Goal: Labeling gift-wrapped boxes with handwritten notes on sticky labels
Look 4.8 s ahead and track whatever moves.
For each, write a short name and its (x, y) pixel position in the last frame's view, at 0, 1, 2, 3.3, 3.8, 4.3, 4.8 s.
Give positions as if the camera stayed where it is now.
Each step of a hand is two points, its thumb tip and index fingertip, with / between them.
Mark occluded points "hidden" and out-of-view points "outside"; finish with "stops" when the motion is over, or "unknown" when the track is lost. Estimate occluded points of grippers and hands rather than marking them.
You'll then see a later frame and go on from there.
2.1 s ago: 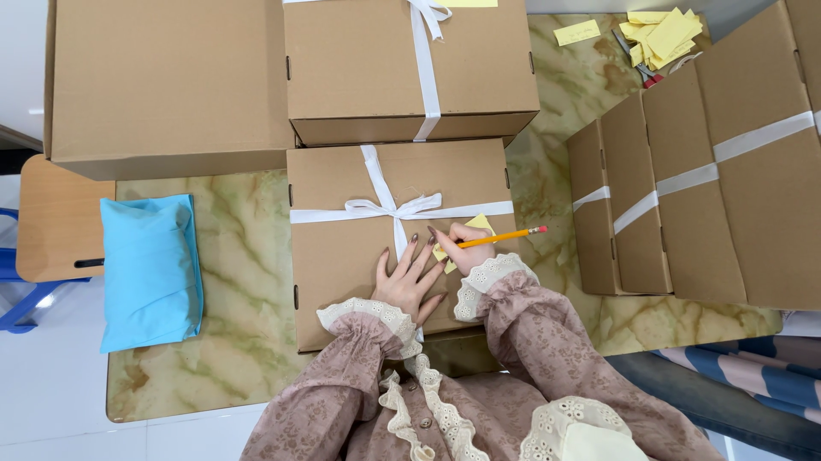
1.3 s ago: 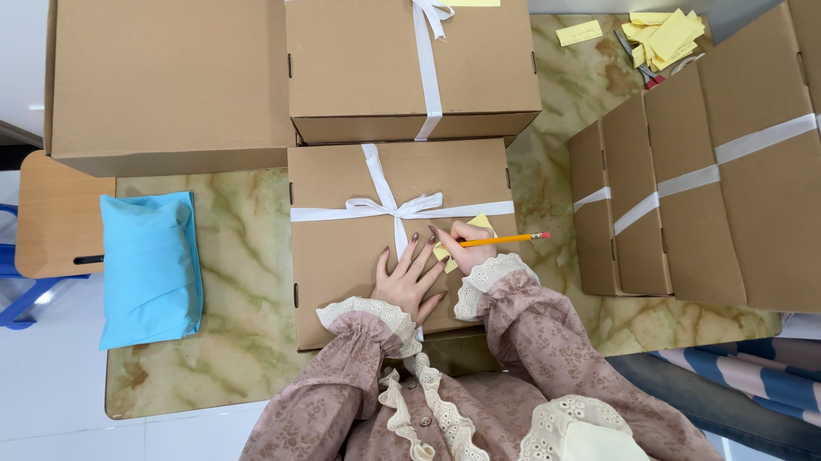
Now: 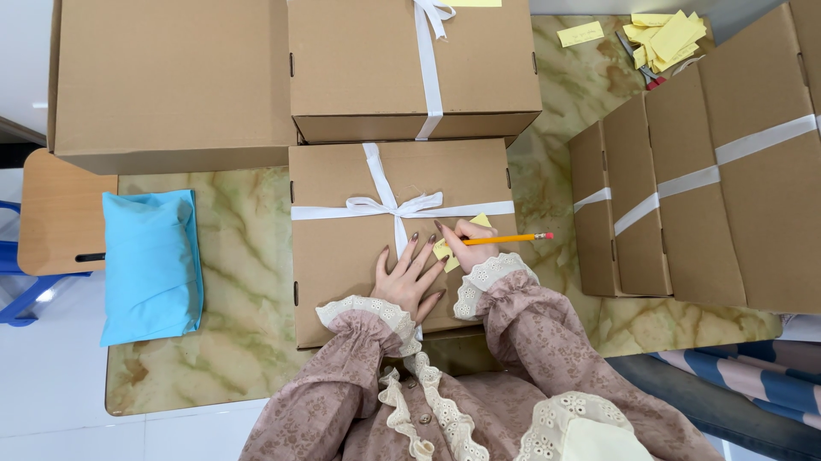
yellow pencil with pink eraser: (502, 239) (503, 237) (517, 225) (511, 230) stops
right hand: (443, 227)/(458, 246) (449, 226)/(461, 248) (456, 221)/(455, 222) (448, 221)/(461, 240) stops

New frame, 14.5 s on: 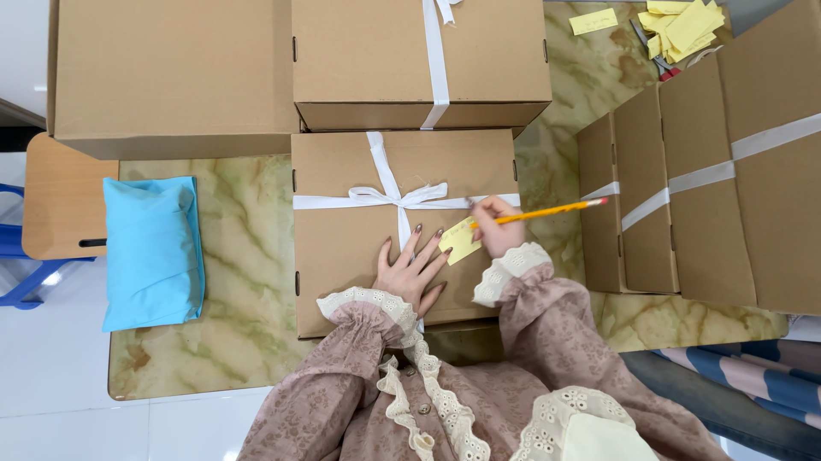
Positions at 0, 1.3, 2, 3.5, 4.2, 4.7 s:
yellow pencil with pink eraser: (535, 214) (505, 233) (504, 235) (519, 216) (514, 236) (515, 231)
right hand: (474, 206)/(473, 215) (443, 231)/(458, 244) (444, 230)/(460, 246) (457, 212)/(465, 233) (453, 217)/(452, 214) (457, 215)/(457, 231)

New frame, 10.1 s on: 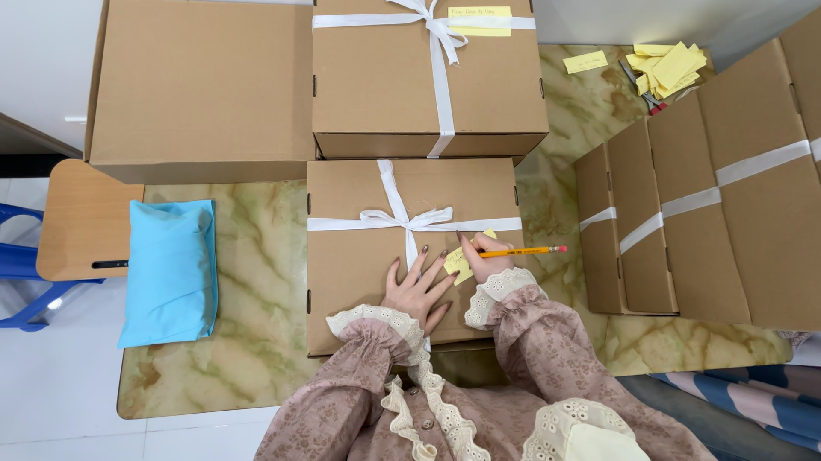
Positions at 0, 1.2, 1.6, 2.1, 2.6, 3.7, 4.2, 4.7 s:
yellow pencil with pink eraser: (517, 252) (517, 251) (519, 252) (518, 250) (591, 204) (529, 193) stops
yellow paper label: (472, 256) (472, 256) (472, 256) (472, 256) (472, 256) (474, 256) (476, 260) (499, 213)
left hand: (448, 304)/(455, 277) (447, 303)/(454, 276) (448, 304)/(455, 277) (448, 303)/(455, 276) (448, 304)/(455, 277) (449, 303)/(458, 274) (448, 303)/(456, 275) (445, 260)/(447, 236)
right hand: (463, 238)/(477, 260) (466, 236)/(478, 261) (468, 234)/(479, 258) (467, 239)/(477, 260) (544, 201)/(537, 229) (497, 250)/(492, 226) (484, 256)/(486, 242) (514, 207)/(514, 204)

